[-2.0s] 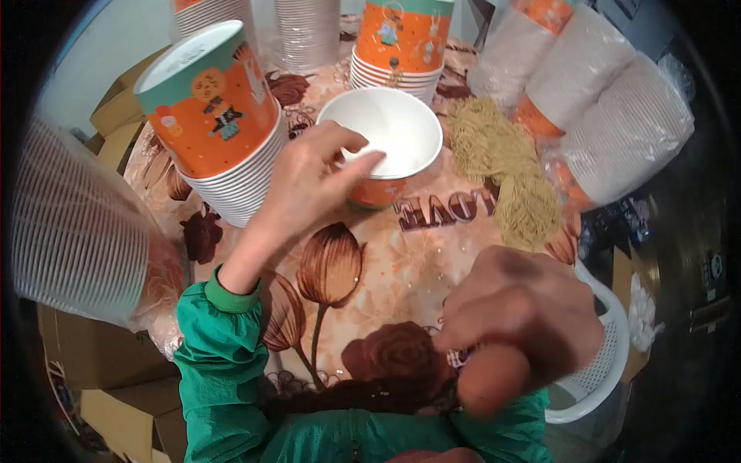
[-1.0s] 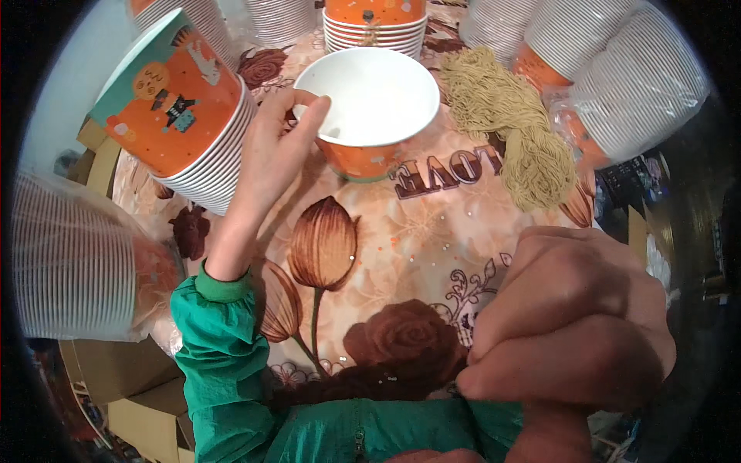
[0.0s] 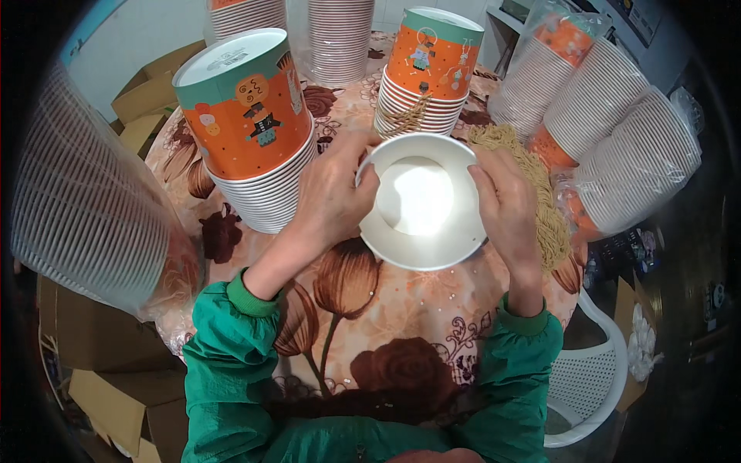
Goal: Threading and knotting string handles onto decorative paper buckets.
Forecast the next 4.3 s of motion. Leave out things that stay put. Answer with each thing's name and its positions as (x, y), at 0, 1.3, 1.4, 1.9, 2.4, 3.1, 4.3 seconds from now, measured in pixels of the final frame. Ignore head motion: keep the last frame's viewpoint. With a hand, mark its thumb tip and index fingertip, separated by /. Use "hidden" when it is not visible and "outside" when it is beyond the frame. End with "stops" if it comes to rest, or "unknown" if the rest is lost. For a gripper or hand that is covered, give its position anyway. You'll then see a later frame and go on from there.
orange Halloween paper bucket: (421, 200) (406, 131) (407, 137) (415, 173) (418, 208) (398, 162) (420, 170)
left hand: (366, 167)/(373, 140) (348, 156)/(349, 108) (347, 153)/(351, 114) (353, 148)/(351, 109) (367, 173)/(396, 140) (334, 150)/(349, 111) (351, 111)/(381, 100)
right hand: (479, 168)/(475, 154) (423, 207)/(434, 193) (422, 213)/(441, 195) (458, 214)/(482, 198) (517, 174)/(490, 203) (423, 222)/(482, 120) (486, 190)/(504, 118)

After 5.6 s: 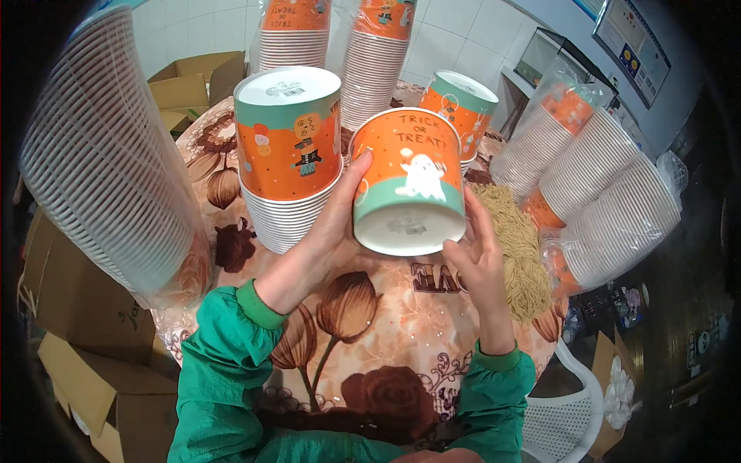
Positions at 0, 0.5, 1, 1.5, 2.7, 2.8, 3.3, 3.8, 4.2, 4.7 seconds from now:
orange Halloween paper bucket: (408, 182) (440, 195) (437, 208) (430, 200) (433, 220) (436, 226) (420, 221) (414, 216) stops
left hand: (369, 152)/(413, 172) (434, 252)/(377, 149) (408, 267)/(391, 147) (416, 260)/(367, 138) (411, 259)/(385, 143) (404, 238)/(384, 144) (395, 222)/(380, 181) (411, 248)/(381, 215) (417, 251)/(418, 227) (408, 252)/(415, 246)
right hand: (449, 239)/(465, 189) (451, 242)/(494, 187) (439, 277)/(464, 212) (456, 254)/(468, 204) (444, 289)/(453, 223) (447, 295)/(458, 225) (453, 263)/(496, 185) (452, 250)/(449, 209) (454, 249)/(455, 202) (496, 241)/(496, 237)

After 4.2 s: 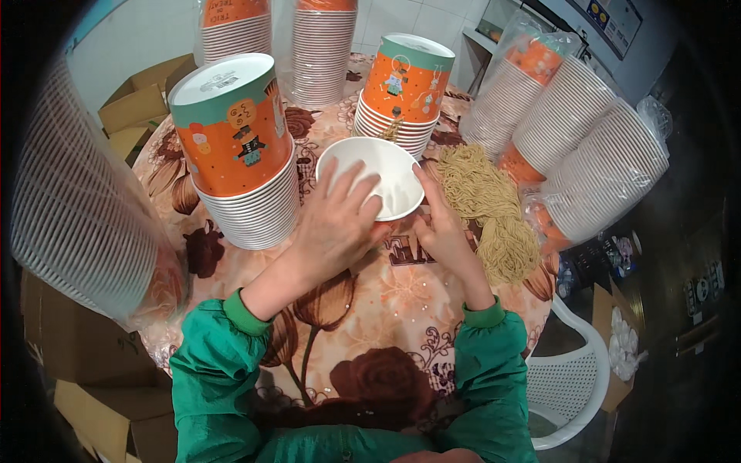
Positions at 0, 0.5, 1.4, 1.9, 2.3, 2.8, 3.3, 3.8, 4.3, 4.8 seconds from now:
orange Halloween paper bucket: (370, 189) (368, 186) (367, 187) (359, 181) (352, 176) stops
piece of tan string: hidden hidden hidden (445, 204) (425, 208) (390, 215) (410, 221) (416, 201) (380, 201) (387, 216)
left hand: (384, 224)/(380, 198) (375, 227)/(381, 219) (374, 227)/(373, 222) (365, 221)/(370, 213) (363, 211)/(366, 205) (362, 209)/(366, 199) (415, 240)/(415, 212) (387, 213)/(385, 224) (368, 198)/(366, 205) (380, 217)/(376, 216)
right hand: (427, 216)/(419, 166) (471, 202)/(471, 197) (453, 215)/(453, 211) (449, 205)/(448, 204) (422, 223)/(424, 219) (403, 214)/(399, 213) (422, 210)/(417, 207) (455, 186)/(450, 185) (444, 194)/(446, 175) (390, 221)/(388, 211)

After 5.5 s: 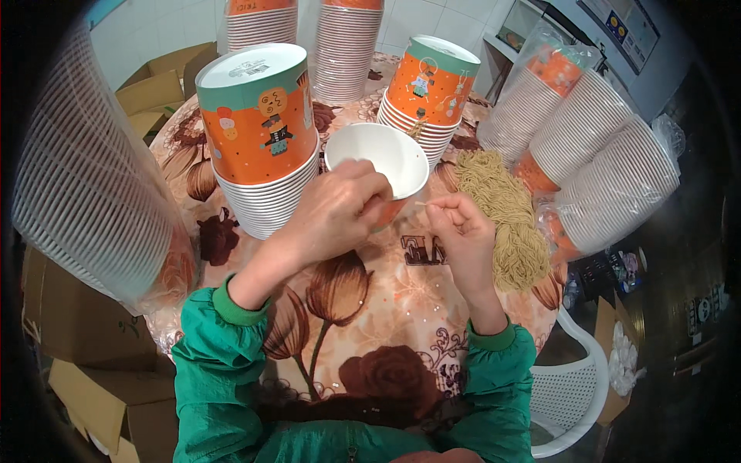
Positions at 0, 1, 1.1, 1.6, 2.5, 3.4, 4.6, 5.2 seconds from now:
orange Halloween paper bucket: (375, 172) (383, 178) (385, 176) (372, 175) (378, 187) (378, 188) (372, 183) (380, 185)
piece of tan string: (421, 204) (432, 209) (428, 213) (422, 208) (419, 202) (418, 205) (421, 208) (404, 207)
left hand: (386, 204)/(381, 196) (356, 214)/(364, 193) (382, 217)/(389, 195) (376, 212)/(377, 199) (394, 209)/(391, 202) (396, 213)/(392, 206) (409, 199)/(403, 198) (390, 214)/(385, 210)
right hand: (429, 209)/(428, 205) (443, 198)/(439, 199) (437, 200)/(433, 200) (430, 203)/(428, 202) (427, 207)/(431, 209) (422, 212)/(429, 209) (424, 206)/(424, 208) (409, 212)/(408, 213)

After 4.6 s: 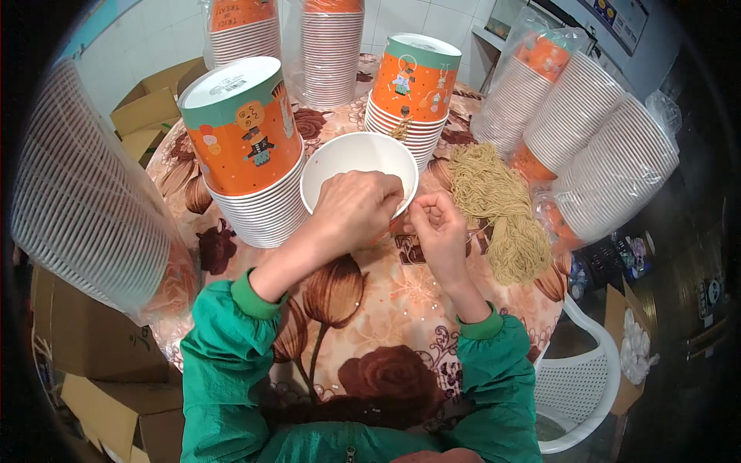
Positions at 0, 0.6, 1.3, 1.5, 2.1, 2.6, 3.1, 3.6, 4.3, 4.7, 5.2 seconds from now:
orange Halloween paper bucket: (359, 185) (364, 187) (377, 164) (360, 183) stops
piece of tan string: (410, 206) (391, 207) (372, 220) (376, 220) (370, 225) (371, 229) (377, 218) (378, 224) (375, 222) stops
left hand: (396, 198)/(391, 197) (376, 215)/(370, 211) (352, 212)/(353, 204) (353, 207)/(352, 203) (350, 242)/(346, 235) (348, 230)/(344, 230) (377, 228)/(377, 229) (365, 217)/(368, 216) (368, 223)/(372, 222) (369, 224)/(368, 227) (364, 217)/(366, 224)
right hand: (414, 204)/(414, 206) (398, 211)/(397, 212) (376, 229)/(367, 227) (375, 229)/(364, 225) (367, 234)/(357, 224) (370, 232)/(363, 230) (370, 241)/(363, 238) (400, 212)/(400, 209) (386, 228)/(383, 221) (381, 228)/(383, 229) (370, 245)/(376, 247)

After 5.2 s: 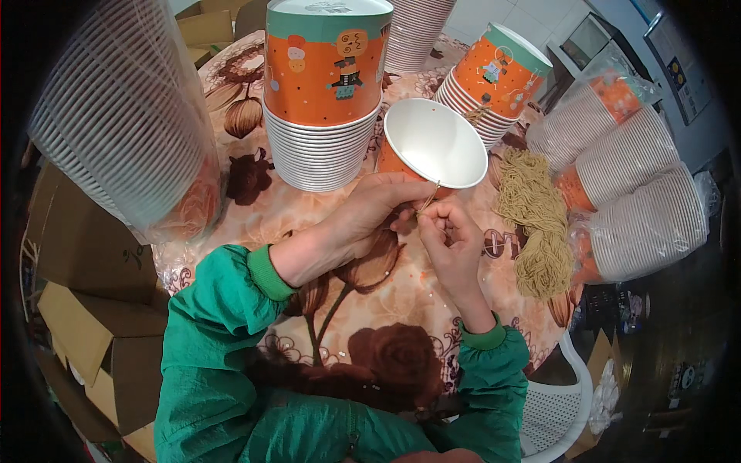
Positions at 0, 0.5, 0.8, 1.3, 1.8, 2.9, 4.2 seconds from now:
piece of tan string: (431, 198) (433, 189) (426, 186) (425, 183) (424, 185) (431, 190) (438, 204)
left hand: (428, 187)/(427, 195) (426, 197)/(425, 196) (423, 195)/(416, 193) (415, 195)/(418, 183) (418, 190)/(427, 172) (417, 189)/(425, 195) (426, 208)/(426, 209)
right hand: (422, 217)/(427, 221) (433, 209)/(435, 209) (429, 196)/(432, 196) (435, 189)/(437, 185) (436, 195)/(436, 188) (443, 201)/(441, 193) (448, 216)/(444, 215)

